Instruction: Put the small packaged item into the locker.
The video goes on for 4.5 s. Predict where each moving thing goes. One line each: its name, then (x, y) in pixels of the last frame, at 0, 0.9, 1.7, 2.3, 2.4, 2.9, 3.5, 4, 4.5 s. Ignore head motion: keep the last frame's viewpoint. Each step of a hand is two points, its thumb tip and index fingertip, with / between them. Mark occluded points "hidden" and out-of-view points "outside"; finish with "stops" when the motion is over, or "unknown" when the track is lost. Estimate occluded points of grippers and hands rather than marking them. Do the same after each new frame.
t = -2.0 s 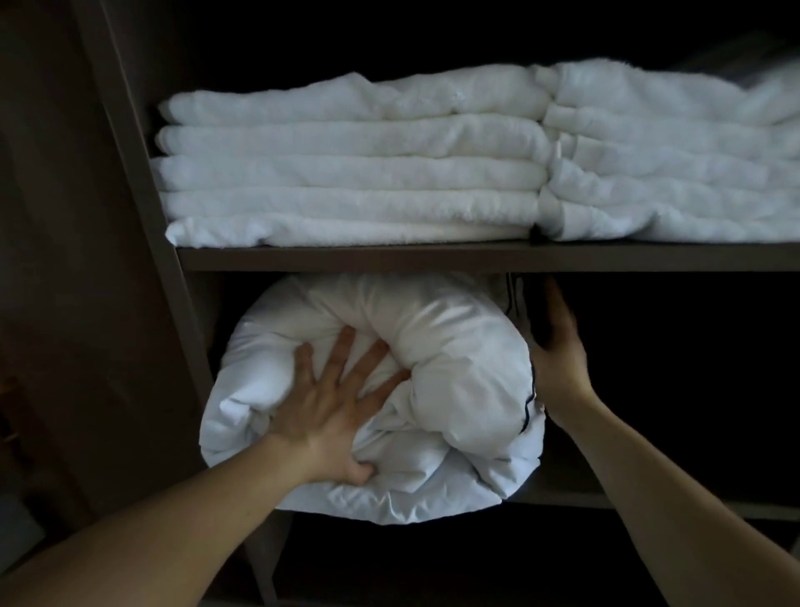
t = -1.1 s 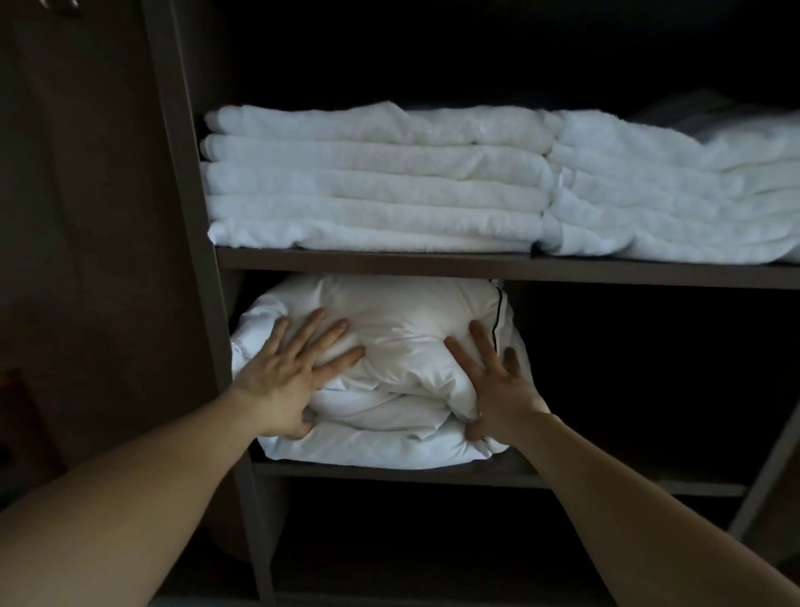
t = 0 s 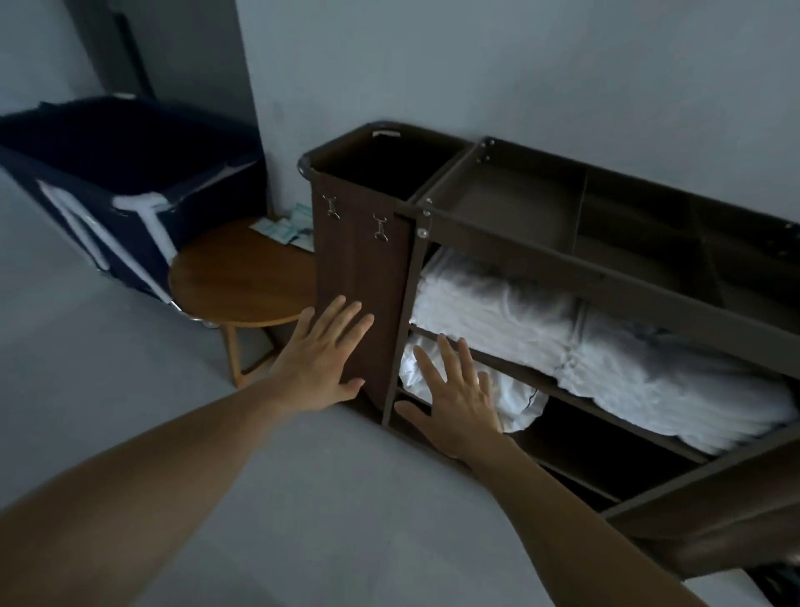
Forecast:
small white and teal sachet: (264, 227) (264, 227) (264, 227) (264, 227) (264, 227) (259, 230) (253, 234) (239, 235) (235, 186)
small white and teal sachet: (282, 234) (282, 234) (282, 234) (282, 234) (282, 234) (282, 234) (282, 234) (271, 237) (255, 191)
left hand: (363, 380)/(365, 312) (127, 263)/(114, 208) (197, 171)/(198, 141) (240, 196)/(242, 185) (242, 211)/(242, 201) (247, 228)/(243, 217) (252, 230)/(254, 231) (237, 228)/(237, 233) (233, 180)/(233, 183)
right hand: (398, 401)/(420, 343) (142, 260)/(165, 229) (200, 173)/(219, 158) (257, 199)/(273, 196) (261, 206)/(275, 204) (261, 239)/(272, 230) (262, 229)/(266, 233) (270, 238)/(279, 239) (255, 191)/(261, 192)

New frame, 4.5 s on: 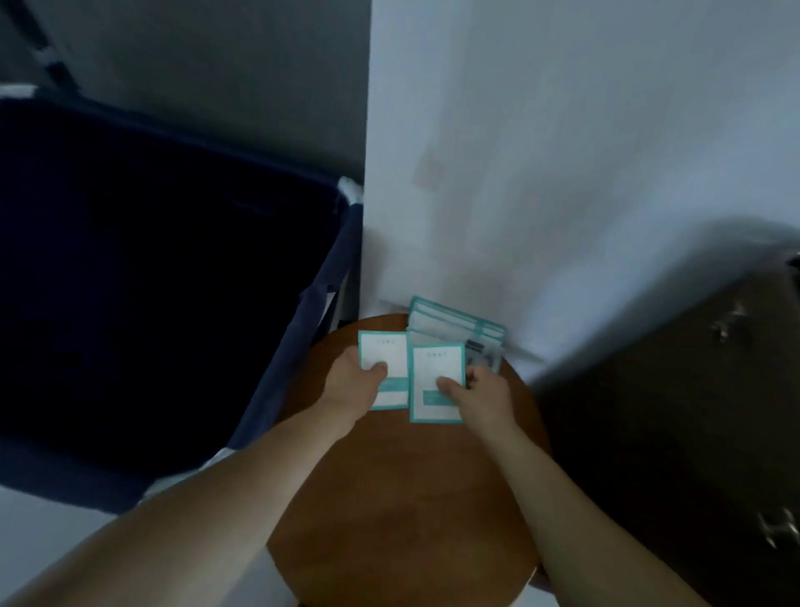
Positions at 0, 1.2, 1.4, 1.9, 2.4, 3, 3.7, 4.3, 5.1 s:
small white and teal sachet: (385, 369) hidden hidden outside outside outside outside outside outside
small white and teal sachet: (438, 383) hidden hidden outside outside outside outside stops
left hand: (383, 362)/(376, 359) outside outside outside outside outside outside outside outside

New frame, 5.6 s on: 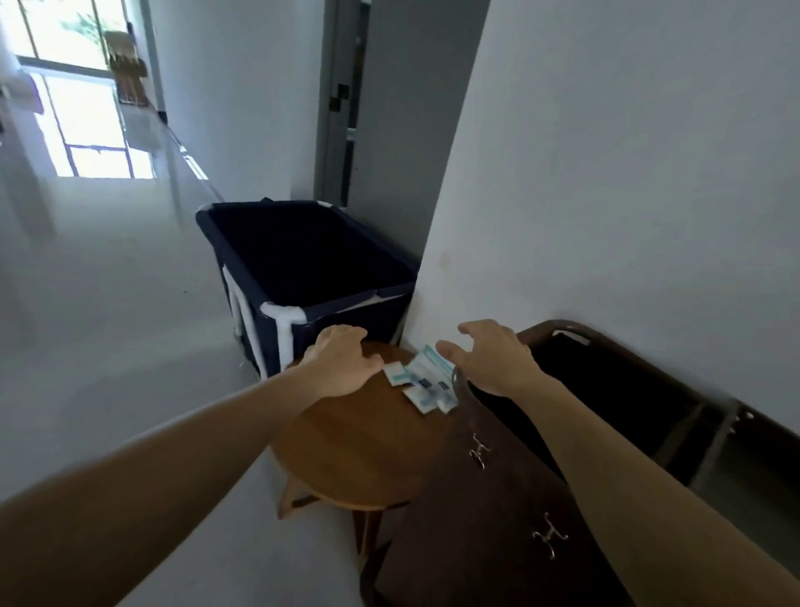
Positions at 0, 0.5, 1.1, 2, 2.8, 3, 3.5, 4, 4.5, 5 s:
small white and teal sachet: (396, 373) (396, 373) (396, 373) (387, 371) (376, 380) (373, 378) (366, 376) (366, 344) (402, 289) (538, 360)
small white and teal sachet: (420, 398) (420, 398) (420, 398) (420, 398) (398, 395) (393, 396) (389, 402) (391, 366) (413, 306) (558, 440)
left hand: (380, 354)/(362, 326) (351, 309)/(338, 296) (362, 308)/(359, 310) (377, 366)/(371, 369) (376, 377)/(377, 377) (373, 375)/(373, 375) (367, 371)/(368, 372) (367, 336)/(368, 338) (399, 283)/(404, 282) (532, 347)/(542, 345)
right hand: (438, 338)/(460, 323) (389, 286)/(405, 286) (388, 314)/(402, 322) (385, 376)/(400, 375) (386, 405)/(402, 403) (392, 403)/(401, 400) (382, 401)/(404, 398) (394, 363)/(397, 363) (422, 299)/(425, 307) (580, 432)/(581, 451)

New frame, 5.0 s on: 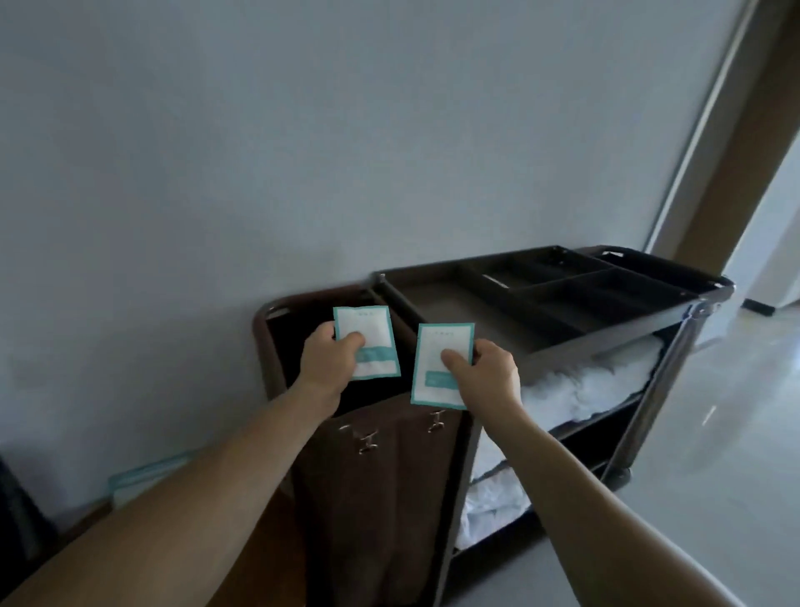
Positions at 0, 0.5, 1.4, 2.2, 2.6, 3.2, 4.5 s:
small white and teal sachet: (368, 342) (579, 323) (508, 247) (515, 240) (513, 240) (522, 260) (519, 265)
small white and teal sachet: (442, 365) (667, 357) (556, 254) (515, 270) (535, 258) stops
left hand: (359, 338)/(358, 330) (560, 317)/(556, 313) (492, 251)/(490, 252) (480, 253)/(482, 249) (484, 249)/(480, 249) (498, 245)/(495, 247) (486, 254)/(480, 255)
right hand: (447, 349)/(454, 357) (660, 347)/(660, 358) (546, 260)/(549, 260) (501, 279)/(502, 276) (502, 250)/(505, 261) (517, 265)/(518, 268) (498, 277)/(500, 271)

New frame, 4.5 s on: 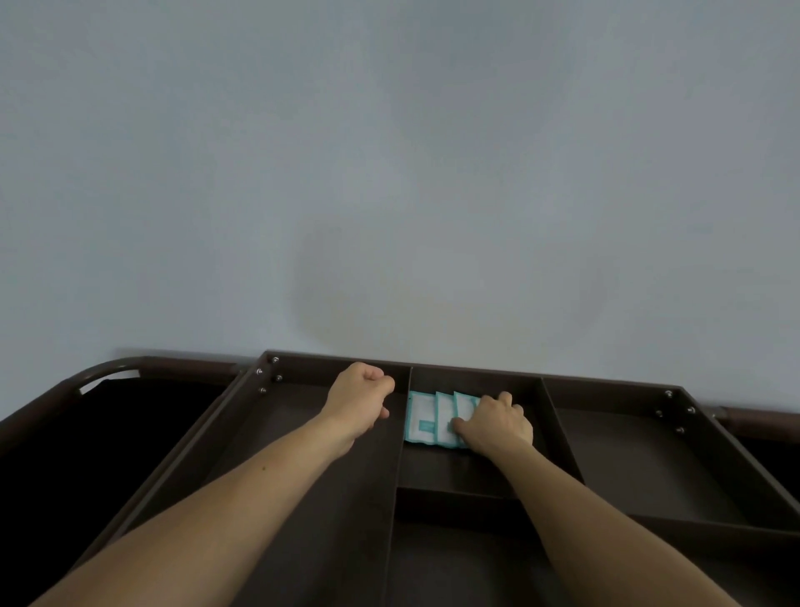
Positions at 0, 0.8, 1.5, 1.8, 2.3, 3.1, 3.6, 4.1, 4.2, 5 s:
small white and teal sachet: (485, 417) (514, 427) stops
razor in translucent wrapper: hidden hidden (48, 542) (48, 542) (48, 542) (48, 542) (40, 577) (39, 582) (43, 587) (4, 591)
razor in translucent wrapper: hidden hidden (75, 511) (75, 511) (75, 511) (75, 511) (75, 511) (80, 511) (81, 514) (4, 522)
left hand: (387, 381)/(386, 377) (234, 441)/(221, 425) outside outside outside outside outside (54, 518)/(79, 498) (58, 520)/(82, 500) outside
right hand: (455, 418)/(484, 403) (275, 404)/(314, 371) outside outside outside outside/(4, 531) (11, 591)/(19, 578) (30, 558)/(67, 565) (28, 568)/(71, 566) outside/(0, 574)

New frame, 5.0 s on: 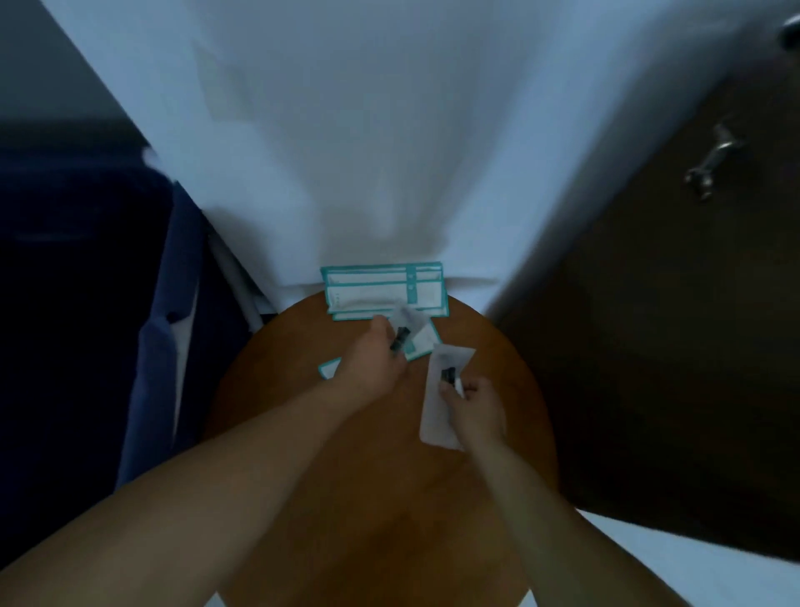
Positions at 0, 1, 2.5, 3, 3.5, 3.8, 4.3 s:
razor in translucent wrapper: (445, 394) hidden hidden outside outside outside outside
razor in translucent wrapper: (400, 335) hidden outside outside outside outside outside

